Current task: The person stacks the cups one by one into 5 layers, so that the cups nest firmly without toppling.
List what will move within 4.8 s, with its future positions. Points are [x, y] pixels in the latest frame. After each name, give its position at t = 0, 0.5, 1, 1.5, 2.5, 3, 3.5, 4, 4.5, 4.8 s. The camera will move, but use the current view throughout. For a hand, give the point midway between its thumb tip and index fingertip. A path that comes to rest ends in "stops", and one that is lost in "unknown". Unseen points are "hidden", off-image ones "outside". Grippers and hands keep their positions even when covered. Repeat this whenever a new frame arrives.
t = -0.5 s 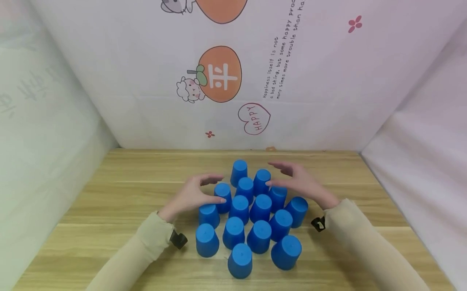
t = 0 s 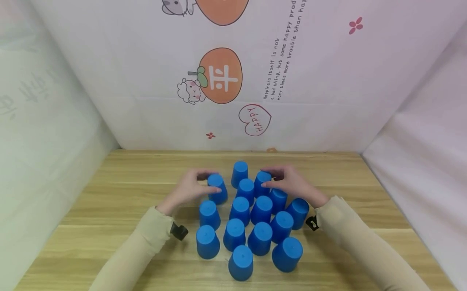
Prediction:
blue plastic cup: [217, 188] [191, 164] [190, 160] stops
blue plastic cup: [263, 184] [262, 183] [262, 183] [262, 183] [259, 157] [219, 145] [205, 159] stops
left hand: [224, 181] [197, 157] [194, 152] [207, 174] [216, 209] [215, 210] [215, 210] [216, 211] [217, 211] [218, 201]
right hand: [266, 177] [266, 178] [267, 178] [266, 177] [264, 150] [225, 137] [211, 151] [214, 145] [261, 156] [275, 189]

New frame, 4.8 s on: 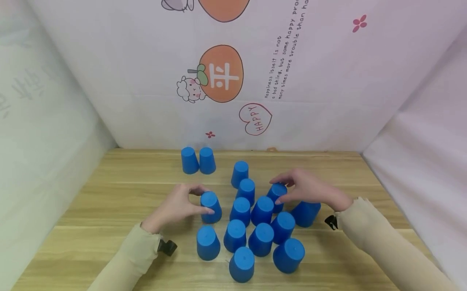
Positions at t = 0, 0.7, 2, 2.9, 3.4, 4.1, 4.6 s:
blue plastic cup: [211, 207] [221, 147] [226, 158] stops
blue plastic cup: [276, 197] [278, 198] [277, 199] [257, 152] [243, 161] stops
blue plastic cup: [240, 174] [240, 174] [240, 174] [235, 181] [230, 187] stops
left hand: [218, 202] [226, 143] [246, 161] [244, 174] [238, 178] stops
right hand: [277, 190] [277, 193] [278, 193] [260, 145] [244, 153] [250, 144] [280, 159]

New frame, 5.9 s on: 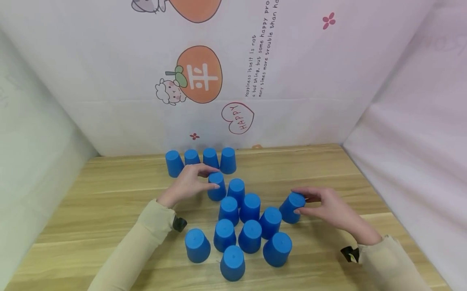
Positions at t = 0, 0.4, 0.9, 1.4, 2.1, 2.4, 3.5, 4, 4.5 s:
blue plastic cup: [216, 187] [216, 186] [215, 186] [215, 186] [215, 186] [215, 186] [203, 165] [185, 141] [179, 143]
blue plastic cup: [293, 208] [290, 202] [262, 159] [246, 159] stops
left hand: [223, 179] [222, 179] [222, 178] [222, 178] [222, 179] [222, 179] [206, 157] [189, 133] [183, 133]
right hand: [297, 201] [295, 194] [268, 152] [250, 151] [249, 147] [243, 165] [238, 186] stops

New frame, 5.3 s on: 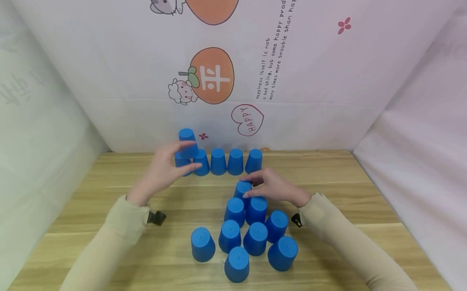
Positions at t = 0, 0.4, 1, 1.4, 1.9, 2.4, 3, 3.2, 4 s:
blue plastic cup: [243, 192] [243, 192] [243, 192] [247, 165] [249, 135] [246, 142] stops
left hand: [202, 154] [206, 214] [212, 239] stops
right hand: [246, 188] [246, 188] [246, 187] [253, 158] [256, 126] [250, 133] [255, 131] [259, 135] [260, 204]

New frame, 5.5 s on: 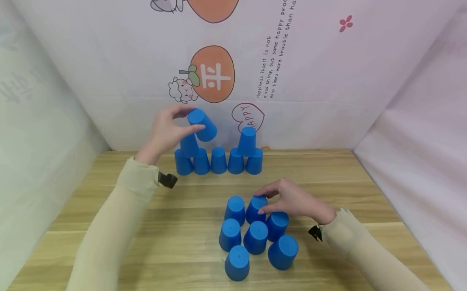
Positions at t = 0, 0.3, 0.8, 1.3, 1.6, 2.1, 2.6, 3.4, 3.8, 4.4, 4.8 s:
blue plastic cup: [202, 125] [206, 126] [207, 141] stops
blue plastic cup: [256, 209] [256, 209] [256, 209] [256, 209] [256, 209] [255, 209] [256, 209] [247, 153] [230, 128] [228, 140] [228, 141]
left hand: [205, 117] [210, 117] [213, 132] [217, 130] [230, 148] [242, 202] [242, 206] stops
right hand: [261, 204] [260, 203] [260, 204] [260, 204] [260, 204] [260, 204] [260, 204] [250, 148] [237, 121] [229, 132] [229, 132]

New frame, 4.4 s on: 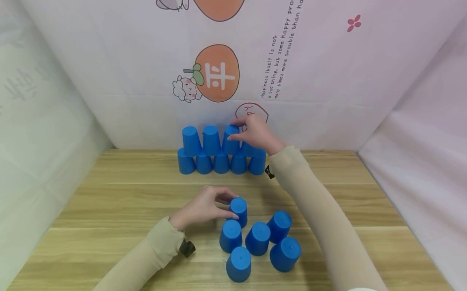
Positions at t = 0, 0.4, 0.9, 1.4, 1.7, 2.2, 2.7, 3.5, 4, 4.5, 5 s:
blue plastic cup: [238, 211] [238, 211] [238, 211] [238, 210] [238, 210] [238, 211] [226, 177] [199, 114] stops
left hand: [244, 207] [243, 207] [243, 207] [243, 207] [243, 207] [244, 207] [228, 171] [202, 103] [201, 103] [202, 104] [238, 192]
right hand: [233, 132] [233, 132] [241, 127] [267, 166] [279, 203] [283, 221] stops

